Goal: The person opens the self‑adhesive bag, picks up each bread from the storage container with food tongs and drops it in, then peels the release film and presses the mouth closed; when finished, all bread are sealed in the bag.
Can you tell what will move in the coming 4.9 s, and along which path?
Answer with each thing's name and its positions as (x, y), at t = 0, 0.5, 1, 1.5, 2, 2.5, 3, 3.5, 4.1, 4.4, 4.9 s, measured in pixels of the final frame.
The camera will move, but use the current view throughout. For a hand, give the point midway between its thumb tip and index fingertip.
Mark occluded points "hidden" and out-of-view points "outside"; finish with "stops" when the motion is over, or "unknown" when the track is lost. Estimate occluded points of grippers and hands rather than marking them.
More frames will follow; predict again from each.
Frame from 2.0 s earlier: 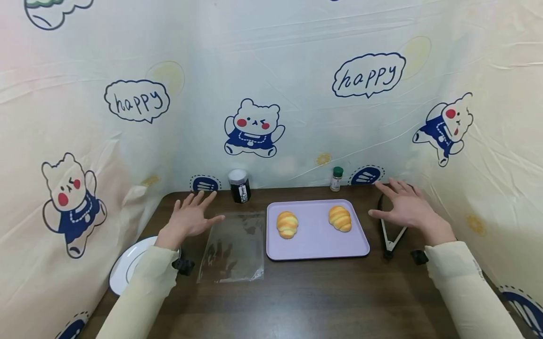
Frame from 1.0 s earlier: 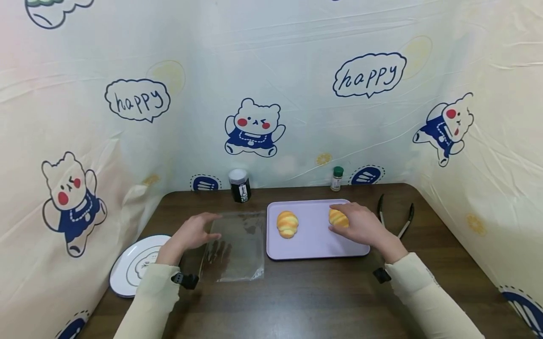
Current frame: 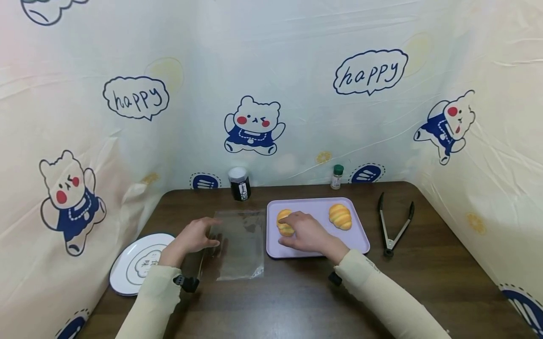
clear plastic bag: (234, 244) (234, 244) (234, 244) (235, 245) (234, 246) (230, 245) (234, 243) (250, 246) (265, 253) (264, 257) (267, 257)
left hand: (212, 233) (210, 238) (212, 241) (211, 244) (209, 243) (207, 235) (212, 229) (232, 227) (245, 234) (255, 233) (270, 230)
right hand: (271, 232) (257, 241) (251, 250) (250, 252) (249, 251) (254, 240) (270, 226) (278, 220) (280, 225) (279, 225) (272, 227)

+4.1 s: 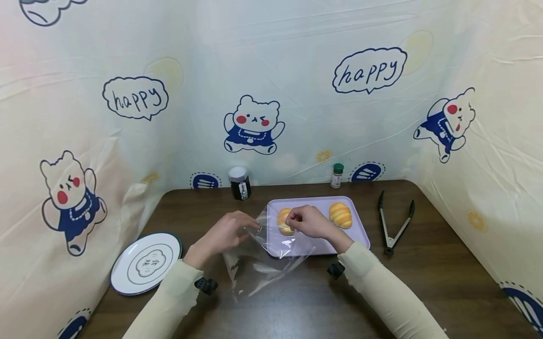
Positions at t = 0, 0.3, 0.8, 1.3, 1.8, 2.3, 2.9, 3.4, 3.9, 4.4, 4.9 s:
clear plastic bag: (265, 252) (264, 256) (267, 256) (264, 252) (263, 251) (261, 243) (257, 241) (252, 236) (252, 240) stops
left hand: (245, 233) (255, 232) (270, 230) (269, 229) (270, 231) (263, 229) (255, 231) (253, 226) (261, 229) stops
right hand: (280, 224) (279, 224) (272, 226) (271, 227) (271, 227) (274, 225) (276, 226) (279, 225) (279, 225) (282, 224) (311, 215)

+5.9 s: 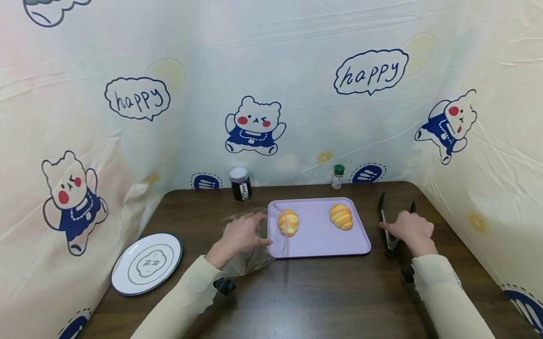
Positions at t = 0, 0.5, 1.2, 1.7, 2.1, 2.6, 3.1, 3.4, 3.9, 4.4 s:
metal tongs with black tips: (395, 225) (395, 224) (396, 218) (397, 217) (391, 207) (355, 207) (331, 220) (323, 225) stops
right hand: (383, 231) (390, 226) (396, 234) (398, 225) (393, 213) (359, 214) (334, 223) (325, 228) stops

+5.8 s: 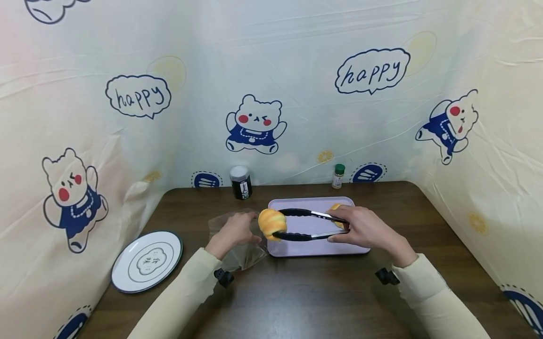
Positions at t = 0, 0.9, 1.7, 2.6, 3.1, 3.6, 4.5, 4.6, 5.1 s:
striped yellow croissant bread: (272, 224) (270, 237) (273, 229) (272, 233) (272, 226) (271, 234) stops
metal tongs with black tips: (311, 225) (309, 235) (309, 228) (307, 231) (305, 227) (304, 233) stops
right hand: (320, 229) (317, 235) (315, 229) (312, 232) (311, 231) (310, 234) (309, 235) stops

